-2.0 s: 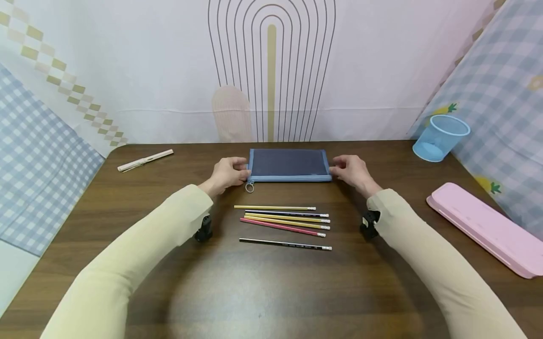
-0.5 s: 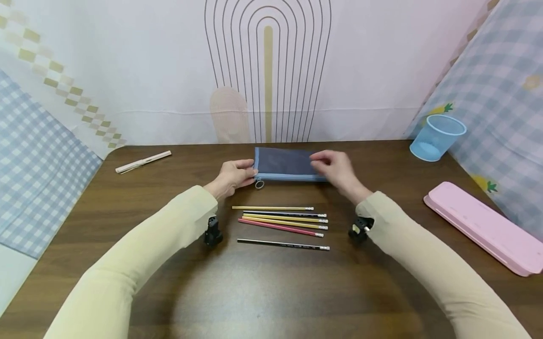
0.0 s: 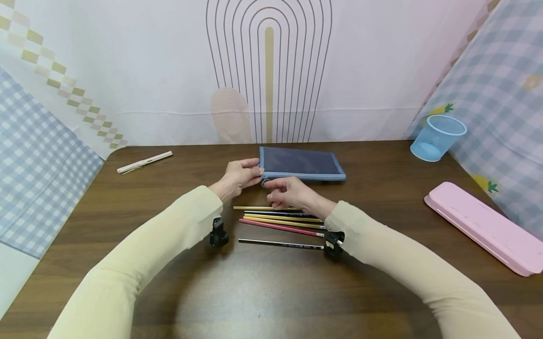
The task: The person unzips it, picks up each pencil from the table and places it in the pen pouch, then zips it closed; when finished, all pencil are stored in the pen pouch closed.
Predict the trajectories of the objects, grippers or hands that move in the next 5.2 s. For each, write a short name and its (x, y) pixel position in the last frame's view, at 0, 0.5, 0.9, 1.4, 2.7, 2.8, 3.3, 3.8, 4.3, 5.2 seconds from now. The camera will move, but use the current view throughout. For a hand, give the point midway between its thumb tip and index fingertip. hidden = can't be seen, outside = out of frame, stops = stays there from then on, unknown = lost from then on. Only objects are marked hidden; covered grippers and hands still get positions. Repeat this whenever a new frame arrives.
blue mesh zipper pen pouch: (301, 164) (303, 165) (301, 164) (292, 163) (280, 164) (280, 163) (289, 164) (293, 166) (288, 167) (292, 169)
left hand: (263, 165) (265, 166) (264, 166) (255, 167) (240, 168) (240, 167) (246, 168) (248, 167) (285, 182) (297, 177)
right hand: (269, 191) (272, 190) (284, 181) (307, 177) (339, 172) (339, 172) (334, 164) (333, 171) (329, 174) (306, 173)

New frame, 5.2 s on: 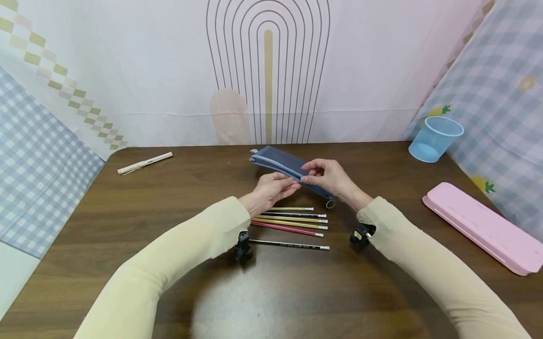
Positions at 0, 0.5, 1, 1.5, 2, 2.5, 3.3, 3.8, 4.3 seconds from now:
blue mesh zipper pen pouch: (291, 169) (298, 172) (311, 171) (316, 172) (319, 171) (320, 171) (320, 171) (319, 172) (316, 172)
yellow pencil: (277, 209) (277, 209) (277, 209) (277, 209) (272, 208) (270, 206) (275, 186) (297, 176) (307, 172)
left hand: (296, 178) (294, 184) (282, 193) (271, 204) (269, 207) (265, 206) (276, 189) (300, 175) (309, 171)
right hand: (305, 174) (312, 168) (324, 168) (328, 168) (331, 169) (331, 168) (329, 168) (328, 168) (324, 169)

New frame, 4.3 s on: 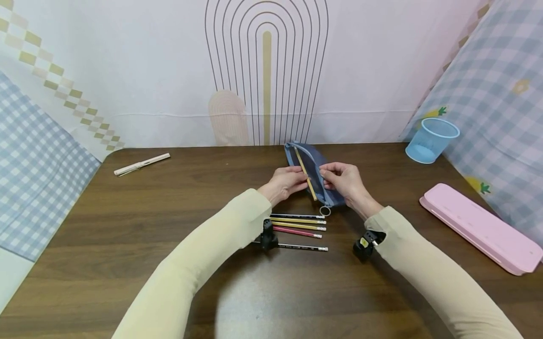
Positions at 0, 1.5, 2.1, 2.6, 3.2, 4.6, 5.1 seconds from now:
dark navy pencil: (285, 216) (285, 216) (283, 214) (277, 211) (278, 187) hidden hidden
left hand: (308, 172) (275, 209) (274, 212) (268, 211) (276, 192) (310, 178) (299, 203)

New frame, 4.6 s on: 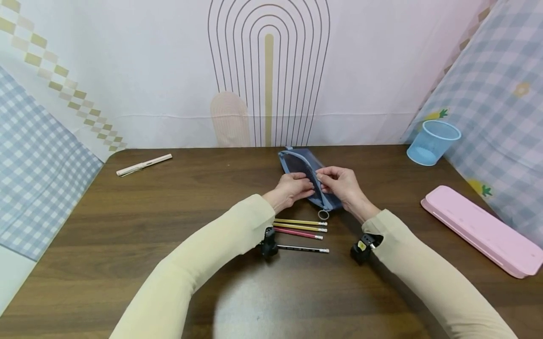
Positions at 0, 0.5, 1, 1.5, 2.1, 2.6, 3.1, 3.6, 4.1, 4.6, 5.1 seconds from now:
yellow pencil: (286, 220) (286, 220) (286, 220) (286, 220) (276, 217) (272, 196) (293, 180) (305, 180) hidden hidden hidden
left hand: (311, 179) (300, 204) (282, 216) (280, 218) (272, 217) (272, 200) (296, 180) (308, 176) (310, 181) (284, 217) (280, 222)

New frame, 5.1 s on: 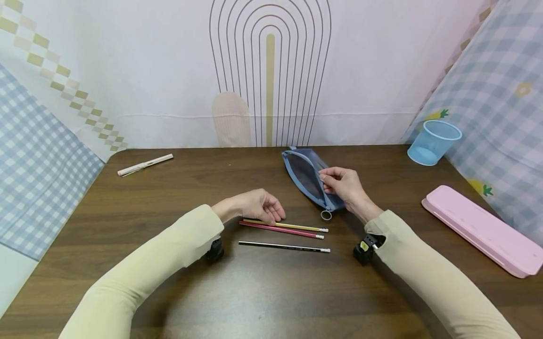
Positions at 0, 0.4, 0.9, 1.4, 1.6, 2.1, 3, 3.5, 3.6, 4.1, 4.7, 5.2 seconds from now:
yellow pencil: (286, 225) (286, 225) (281, 221) (277, 194) (286, 189) (301, 181) hidden hidden hidden hidden hidden hidden
red pencil: (282, 230) (282, 230) (282, 230) (282, 230) (282, 230) (282, 230) (282, 230) (282, 230) (282, 230) (282, 230) (282, 231) (276, 208)
left hand: (281, 222) (280, 224) (275, 221) (276, 199) (288, 190) (304, 180) (313, 192) (285, 223) (284, 224) (282, 230) (280, 231) (278, 211)

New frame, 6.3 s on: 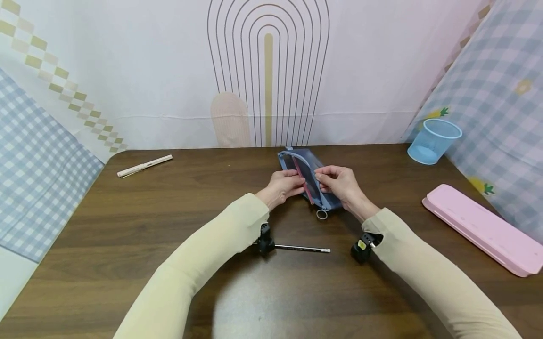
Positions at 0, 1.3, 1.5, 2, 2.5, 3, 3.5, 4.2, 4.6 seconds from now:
black pencil: (285, 247) (285, 247) (285, 247) (285, 247) (288, 247) (289, 248) (287, 246) (279, 209) (293, 191)
left hand: (306, 175) (293, 239) (291, 243) (289, 245) (290, 245) (289, 247) (288, 246) (284, 208) (296, 187)

